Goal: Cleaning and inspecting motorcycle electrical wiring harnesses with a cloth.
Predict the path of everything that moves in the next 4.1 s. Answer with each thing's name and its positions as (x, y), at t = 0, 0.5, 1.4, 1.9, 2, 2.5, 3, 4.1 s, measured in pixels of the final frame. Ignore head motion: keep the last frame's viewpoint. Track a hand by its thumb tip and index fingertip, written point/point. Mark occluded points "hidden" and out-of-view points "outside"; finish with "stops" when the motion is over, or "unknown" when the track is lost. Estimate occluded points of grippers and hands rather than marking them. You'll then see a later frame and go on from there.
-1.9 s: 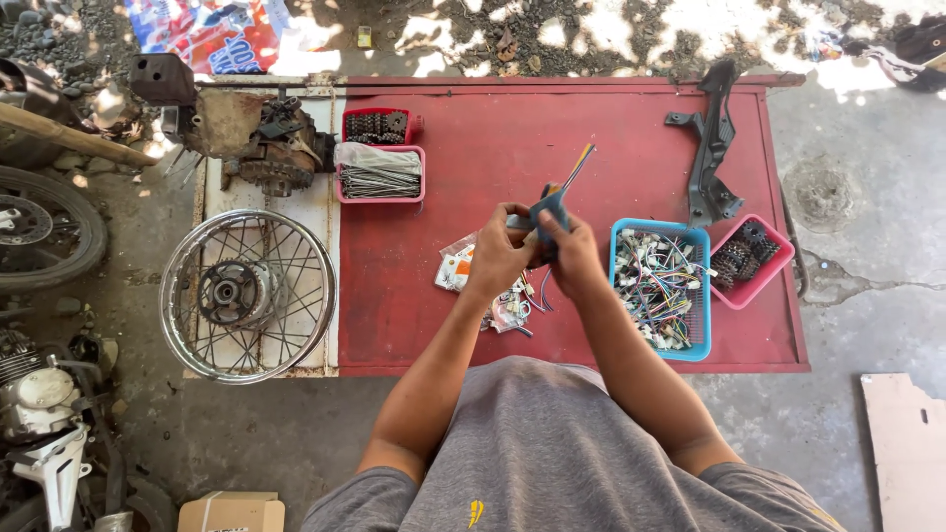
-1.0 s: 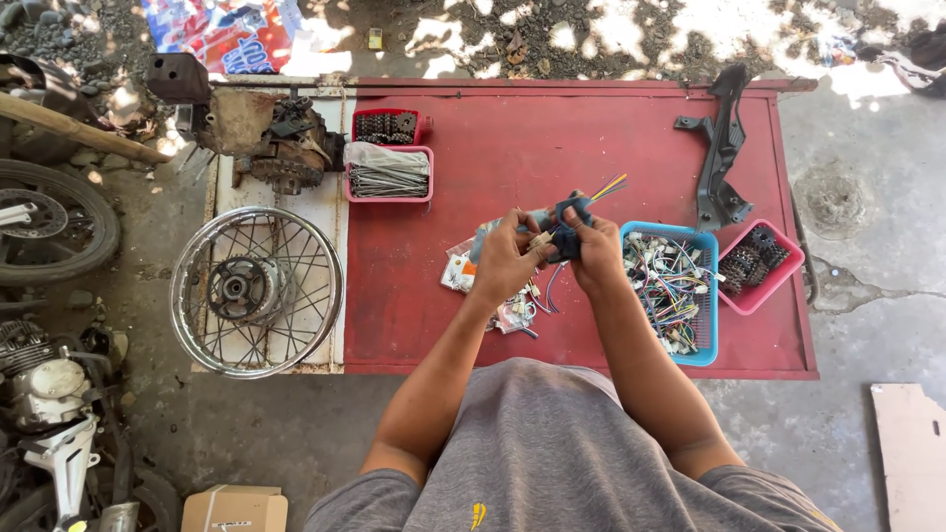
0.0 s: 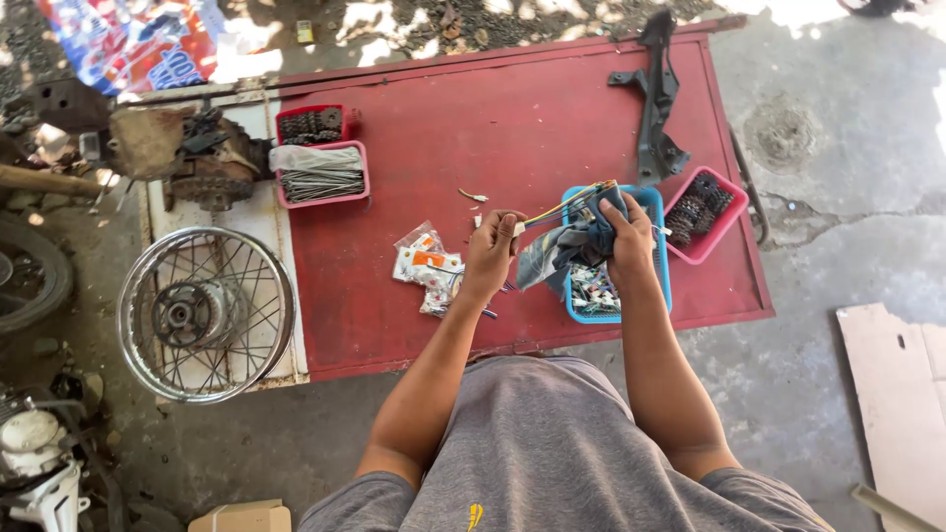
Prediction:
blue-grey cleaning cloth: (576, 241) (648, 235) (546, 230) (499, 299) (494, 307) (483, 327) (481, 333) (501, 267)
yellow and black wire harness with white plug: (559, 208) (627, 211) (495, 234) (459, 274) (456, 282) (444, 315) (436, 325) hidden
red, white and blue wire harness with white plug: (477, 225) (477, 225) (477, 225) (477, 225) (477, 225) (477, 225) (477, 225) (453, 226)
left hand: (509, 215)/(525, 221) (590, 212)/(587, 200) (527, 223)/(533, 216) (476, 280)/(480, 281) (473, 287)/(477, 288) (461, 305)/(460, 303) (475, 301)/(472, 305) (458, 234)/(464, 240)
right hand: (600, 201)/(606, 189) (681, 206)/(688, 203) (532, 231)/(542, 219) (501, 272)/(504, 286) (494, 282)/(497, 294) (483, 313)/(494, 301) (474, 316)/(482, 315) (497, 254)/(496, 242)

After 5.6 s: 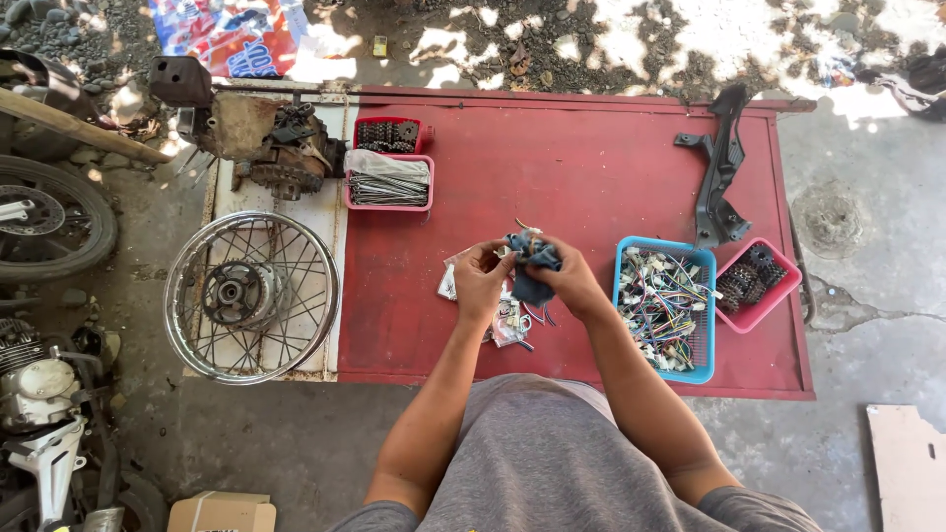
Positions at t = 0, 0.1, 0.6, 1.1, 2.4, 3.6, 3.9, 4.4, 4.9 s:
blue-grey cleaning cloth: (532, 266) (525, 271) (529, 278) (565, 254) (536, 266) (548, 263) (538, 256) (557, 250) (540, 252)
red, white and blue wire harness with white plug: (507, 253) (510, 252) (505, 256) (523, 258) (538, 248) (548, 248) (532, 229) (542, 248) (541, 241)
left hand: (519, 255)/(508, 243) (521, 254)/(512, 245) (491, 239)/(489, 240) (524, 264)/(530, 272) (522, 257)/(529, 255) (540, 265)/(540, 250) (523, 252)/(512, 237) (542, 265)/(527, 251) (530, 262)/(523, 253)
right hand: (523, 270)/(528, 237) (526, 280)/(516, 256) (528, 278)/(527, 271) (552, 253)/(561, 241) (526, 247)/(537, 247) (540, 240)/(548, 248) (541, 237)/(545, 246) (568, 225)/(564, 244) (537, 242)/(540, 244)

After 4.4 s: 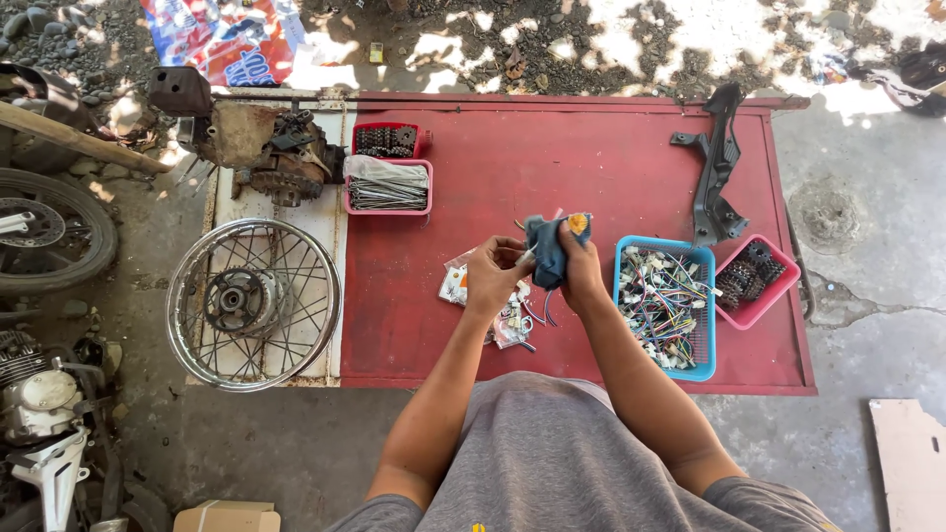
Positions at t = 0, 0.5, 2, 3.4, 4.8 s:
blue-grey cleaning cloth: (551, 247) (534, 249) (538, 236) (547, 233) (555, 223)
red, white and blue wire harness with white plug: (537, 245) (536, 239) (539, 227) (547, 222) (552, 224)
left hand: (537, 262)/(522, 249) (525, 260)/(518, 251) (532, 244)/(515, 237) (539, 240)/(523, 237) (550, 239)/(524, 239)
right hand: (561, 221)/(558, 240) (531, 239)/(535, 241) (537, 229)/(536, 238) (545, 221)/(547, 229) (564, 216)/(564, 217)

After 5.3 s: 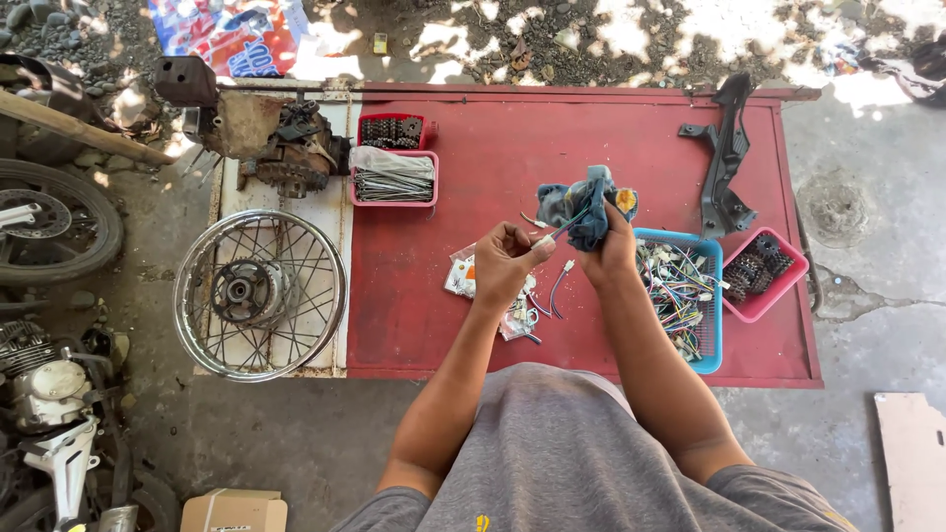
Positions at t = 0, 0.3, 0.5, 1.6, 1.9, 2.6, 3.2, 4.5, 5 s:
blue-grey cleaning cloth: (585, 207) (583, 220) (544, 231) (581, 208) (553, 224) (578, 207) (583, 210) (531, 261) (532, 261)
red, white and blue wire harness with white plug: (560, 231) (543, 204) (549, 215) (563, 230) (559, 214) (559, 224) (543, 228) (508, 222) (505, 224)
left hand: (551, 247)/(524, 247) (536, 228)/(512, 237) (541, 238)/(522, 242) (558, 246)/(534, 256) (549, 239)/(525, 247) (558, 238)/(528, 248) (538, 251)/(541, 244) (523, 233)/(517, 233) (524, 240)/(519, 240)
right hand: (602, 192)/(596, 199) (600, 209)/(595, 223) (545, 222)/(544, 227) (591, 201)/(593, 201) (558, 222)/(558, 222) (589, 198)/(591, 209) (596, 198)/(592, 210) (523, 258)/(527, 256) (534, 258)/(534, 257)

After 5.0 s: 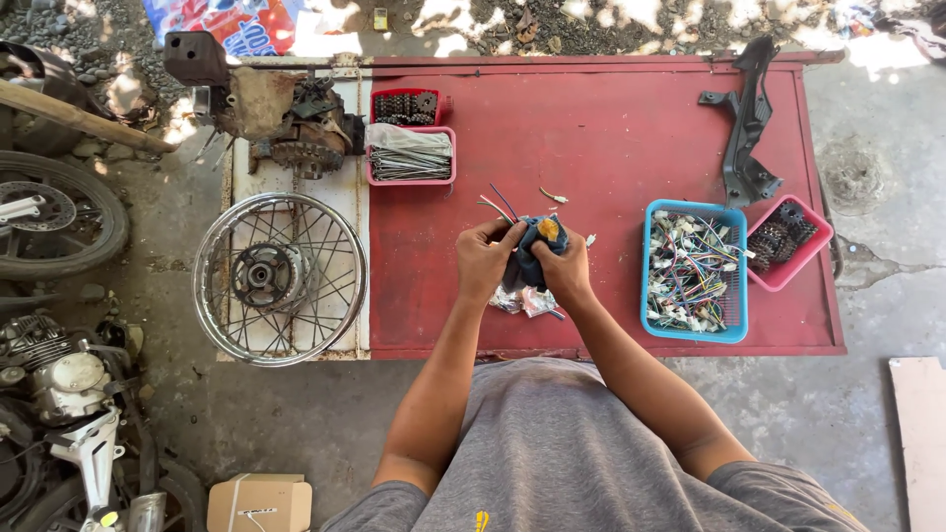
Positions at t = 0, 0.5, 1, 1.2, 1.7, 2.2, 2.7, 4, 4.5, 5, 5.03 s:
blue-grey cleaning cloth: (534, 248) (540, 249) (542, 247) (542, 246) (537, 248) (536, 251) (540, 246) (537, 235) (538, 236) (549, 231) (549, 229)
red, white and blue wire harness with white plug: (506, 211) (509, 211) (510, 213) (510, 213) (502, 215) (507, 217) (510, 216) (499, 226) (498, 227) (508, 230) (508, 230)
right hand: (536, 245)/(536, 245) (542, 239)/(543, 241) (540, 241)/(546, 239) (542, 240)/(547, 238) (532, 248)/(540, 237) (527, 245)/(535, 240) (538, 237)/(540, 231) (526, 229)/(538, 219) (531, 239)/(536, 218) (549, 225)/(555, 211) (551, 223)/(557, 210)

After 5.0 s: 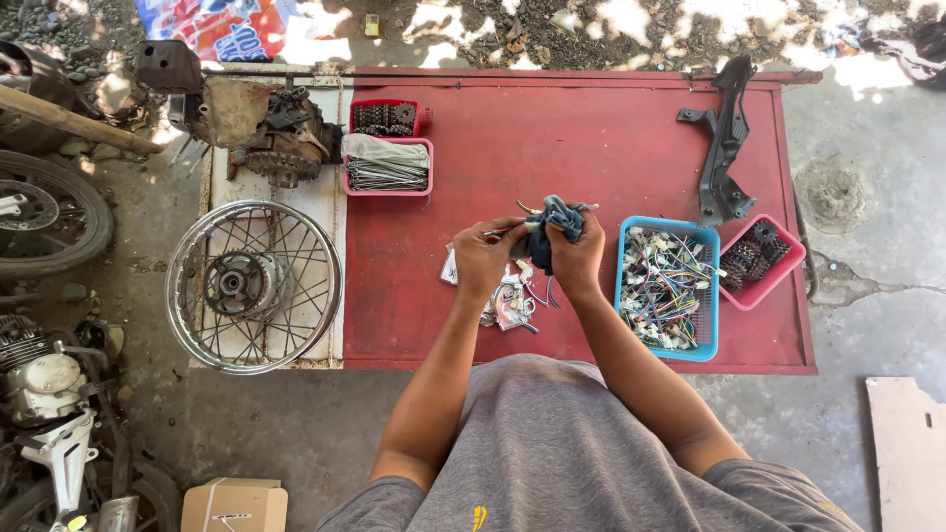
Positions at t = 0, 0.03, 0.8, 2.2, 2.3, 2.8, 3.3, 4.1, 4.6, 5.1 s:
blue-grey cleaning cloth: (550, 231) (550, 229) (532, 239) (534, 243) (535, 242) (530, 238) (530, 239) (534, 236) (535, 236) (548, 233)
red, white and blue wire harness with white plug: (510, 229) (510, 229) (493, 234) (493, 233) (490, 233) (484, 218) (486, 218) (493, 220) (489, 223) (486, 210)
left hand: (534, 227)/(528, 220) (529, 226)/(523, 219) (514, 230)/(517, 226) (523, 233)/(522, 224) (519, 232)/(517, 222) (512, 224)/(508, 219) (519, 226)/(510, 222) (517, 227)/(511, 218) (512, 227)/(507, 223) (499, 209)/(491, 206)
right hand: (550, 225)/(557, 211) (552, 223)/(559, 210) (526, 238)/(531, 233) (527, 233)/(532, 238) (527, 237)/(531, 240) (513, 243)/(520, 230) (498, 242)/(513, 237) (507, 233)/(521, 229) (515, 239)/(530, 236) (543, 218)/(548, 225)

